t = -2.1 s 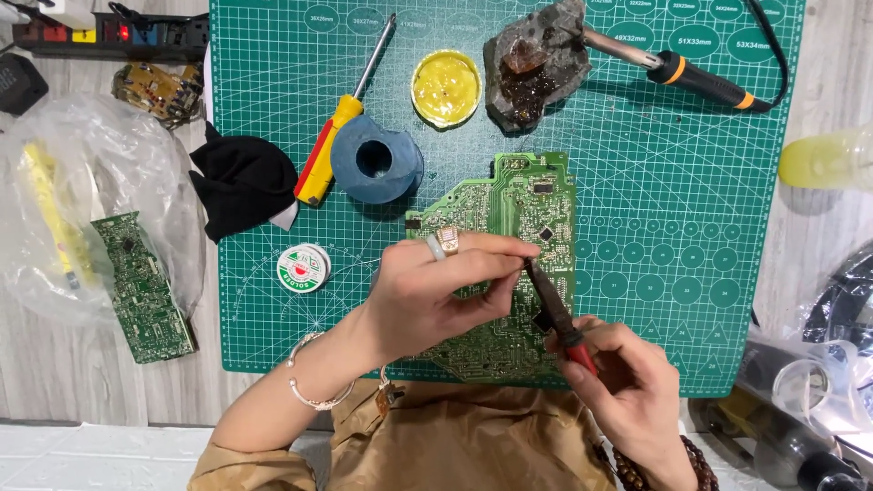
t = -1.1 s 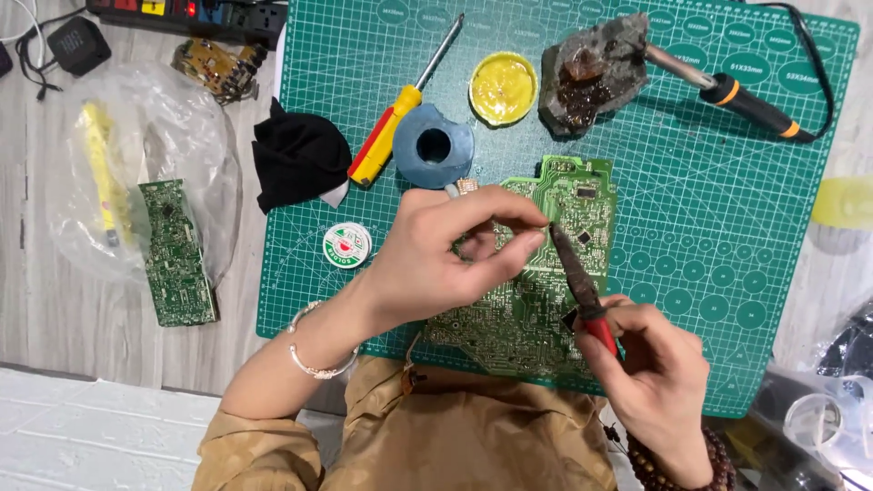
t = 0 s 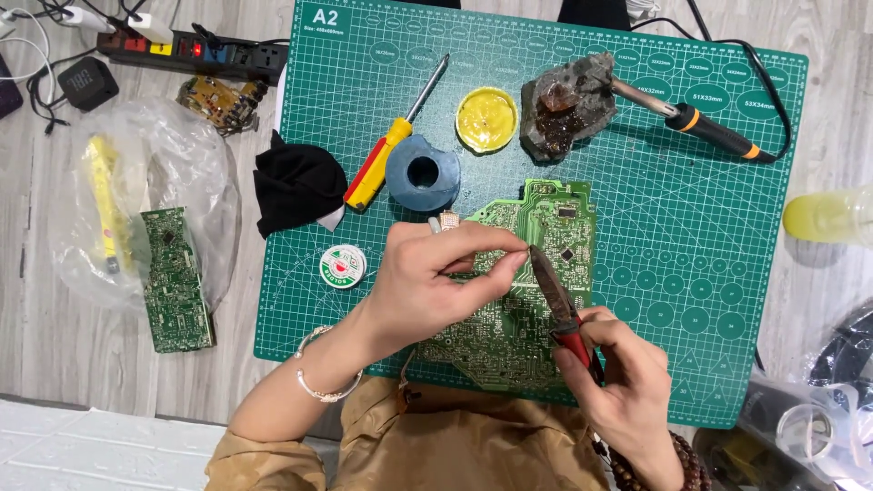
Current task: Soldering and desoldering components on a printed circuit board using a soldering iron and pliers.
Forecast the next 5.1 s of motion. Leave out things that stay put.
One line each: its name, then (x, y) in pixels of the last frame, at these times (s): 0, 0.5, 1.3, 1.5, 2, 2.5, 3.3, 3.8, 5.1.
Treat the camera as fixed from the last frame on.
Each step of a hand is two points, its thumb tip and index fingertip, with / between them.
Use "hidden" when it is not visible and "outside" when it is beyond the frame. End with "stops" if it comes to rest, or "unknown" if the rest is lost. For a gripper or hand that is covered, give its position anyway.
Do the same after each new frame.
red and black pliers: (565, 319) (566, 318) (566, 320) (566, 322) (567, 322) (565, 321) (569, 328) (574, 333) (561, 344)
left hand: (513, 263)/(519, 251) (513, 264)/(521, 252) (515, 267)/(528, 252) (518, 267)/(527, 253) (518, 268)/(529, 255) (518, 264)/(530, 252) (523, 264)/(538, 252) (506, 255)/(515, 244) (511, 299)/(517, 285)

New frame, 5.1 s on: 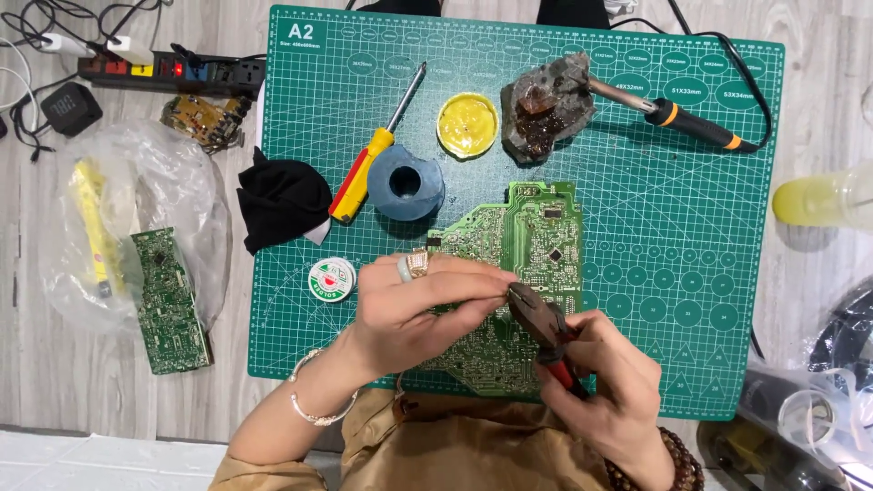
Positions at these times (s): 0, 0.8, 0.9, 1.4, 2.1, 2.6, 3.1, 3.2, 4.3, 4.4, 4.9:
red and black pliers: (550, 344) (552, 352) (549, 345) (569, 329) (620, 297) (647, 259) (641, 269) stops
left hand: (497, 303)/(500, 290) (496, 308)/(497, 292) (496, 294)/(496, 284) (478, 268)/(483, 243) (487, 287)/(493, 279) (499, 315)/(503, 306) (518, 354)/(522, 336) (504, 364)/(501, 350) (492, 348)/(483, 338) stops
right hand: (541, 368)/(558, 361) (538, 378)/(558, 364) (535, 374)/(554, 361) (560, 366)/(579, 361) (610, 331)/(632, 335) (630, 279)/(652, 277) (523, 360)/(530, 340) (512, 371)/(518, 356) (500, 363)/(512, 346) (499, 363)/(511, 347) (501, 366)/(515, 353)

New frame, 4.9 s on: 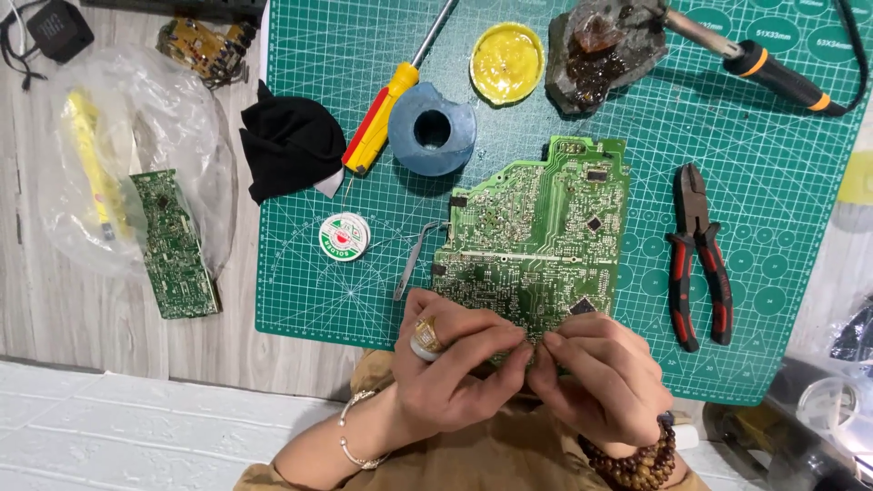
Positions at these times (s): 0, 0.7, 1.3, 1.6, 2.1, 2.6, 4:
curved metal tweezers: (412, 259) (412, 259) (412, 259) (412, 259) (417, 256) (405, 292) hidden
left hand: (527, 345)/(522, 333) (528, 345)/(524, 339) (528, 350)/(518, 346) (512, 355)/(506, 351) (417, 274)/(405, 256) (414, 306)/(415, 277) (443, 254)/(443, 244)
right hand: (531, 355)/(550, 345) (536, 356)/(556, 343) (534, 360)/(548, 353) (527, 365)/(534, 344) (550, 351)/(546, 334) (558, 338)/(555, 324) (455, 379)/(452, 321)

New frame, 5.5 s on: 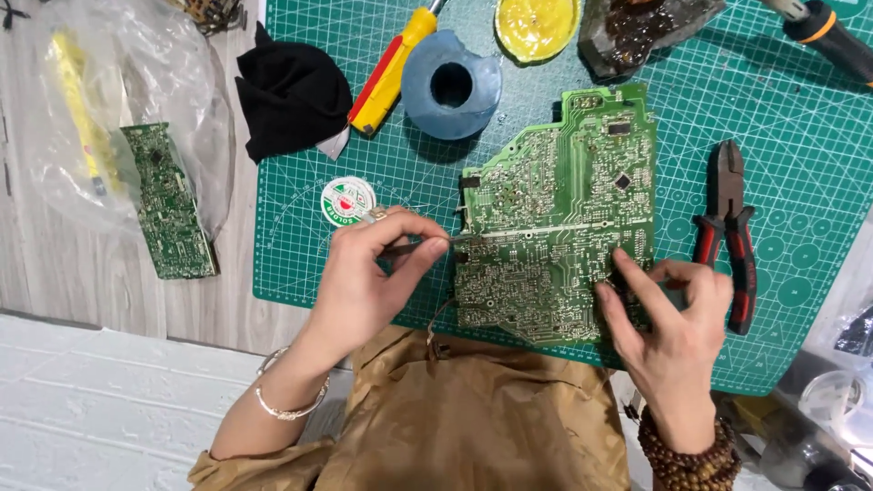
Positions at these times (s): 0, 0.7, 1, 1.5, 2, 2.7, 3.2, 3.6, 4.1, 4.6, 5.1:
curved metal tweezers: (416, 244) (445, 256) (452, 279) (242, 338) hidden hidden (310, 339) (307, 326) (317, 319) (327, 316) (341, 317)
black cloth: (291, 95) (291, 95) (291, 95) (291, 95) (227, 197) (378, 282) (382, 286) (386, 280) (384, 282) (474, 295) (484, 285)
large green circuit board: (559, 225) (554, 228) (558, 235) (587, 228) stops
left hand: (442, 249)/(443, 245) (470, 259)/(473, 255) (476, 281)/(478, 276) (279, 340)/(275, 325) (133, 337)/(130, 324) (230, 360)/(228, 342) (312, 343)/(313, 331) (319, 332)/(319, 321) (324, 325)/(325, 313) (328, 321)/(330, 309) (343, 322)/(345, 310)
right hand: (603, 284)/(620, 252) (585, 346)/(639, 272) (616, 367)/(662, 271) (347, 119)/(318, 85) (188, 170)/(195, 151) (496, 358)/(506, 316) (516, 332)/(510, 316) (523, 333)/(519, 298) (529, 338)/(516, 312) (672, 362)/(704, 334) (609, 334)/(663, 289)

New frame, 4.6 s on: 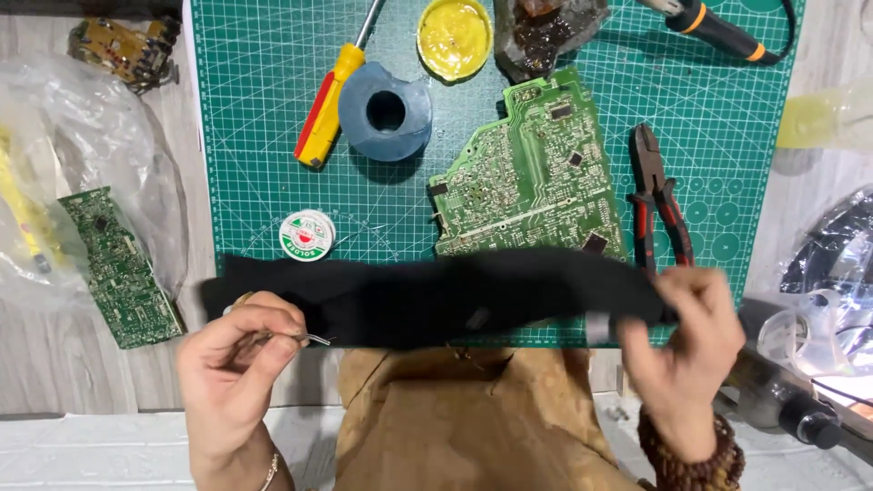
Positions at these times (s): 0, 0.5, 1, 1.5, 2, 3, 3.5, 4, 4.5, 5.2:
curved metal tweezers: (292, 338) (303, 338) (307, 332) (313, 331) (362, 320) (376, 314) (359, 310) (266, 332) (300, 339) (419, 399)
black cloth: (436, 296) (447, 285) (439, 287) (453, 277) (445, 279) (446, 284) (444, 292) (399, 313) (364, 322) (360, 326)
large green circuit board: (532, 205) (532, 205) (532, 205) (532, 205) (532, 205) (532, 205) (532, 205) (489, 260) (463, 315) (460, 272)
left hand: (296, 346)/(295, 334) (311, 344)/(310, 332) (313, 340)/(315, 328) (320, 339)/(322, 328) (366, 328)/(367, 318) (382, 323)/(389, 317) (363, 323)/(366, 312) (278, 340)/(275, 331) (307, 347)/(304, 340) (414, 401)/(417, 400)
right hand: (618, 317)/(638, 286) (563, 305)/(599, 255) (583, 333)/(593, 302) (542, 329)/(588, 249) (579, 307)/(570, 247) (571, 265)/(567, 239) (567, 344)/(561, 269) (460, 395)/(446, 360) (502, 363)/(503, 338) (531, 348)/(530, 346)

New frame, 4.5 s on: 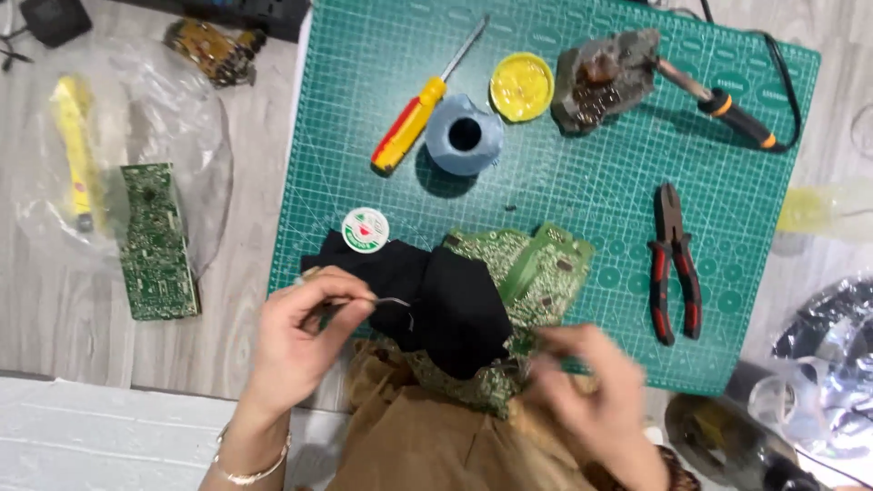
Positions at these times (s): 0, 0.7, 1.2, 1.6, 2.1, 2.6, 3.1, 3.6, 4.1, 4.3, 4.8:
curved metal tweezers: (364, 303) (466, 373) (216, 392) (397, 416) (426, 388) (173, 379) (185, 266) (258, 286) (419, 263) (419, 261) (438, 271)
black cloth: (423, 297) (421, 300) (435, 301) (490, 298) (467, 298) (375, 298) (317, 268) (337, 251) stops
large green circuit board: (505, 311) (499, 277) (571, 241) (555, 246) (556, 247) (556, 247) (556, 247) (556, 247) (554, 233) (552, 234) (563, 239)
left hand: (368, 312)/(369, 303) (460, 375)/(466, 372) (232, 389)/(224, 373) (399, 386)/(393, 384) (426, 365)/(421, 364) (185, 372)/(185, 365) (193, 276)/(184, 268) (262, 301)/(258, 287) (421, 271)/(422, 260) (424, 272)/(424, 261) (444, 279)/(447, 270)
right hand: (536, 360)/(540, 337) (558, 357)/(557, 355) (637, 315)/(635, 319) (618, 316)/(630, 319) (598, 313)/(602, 295) (414, 387)/(404, 367) (349, 352)/(337, 313) (491, 291)/(490, 291) (534, 208)/(530, 183) (528, 206)/(526, 183) (541, 235)/(563, 187)

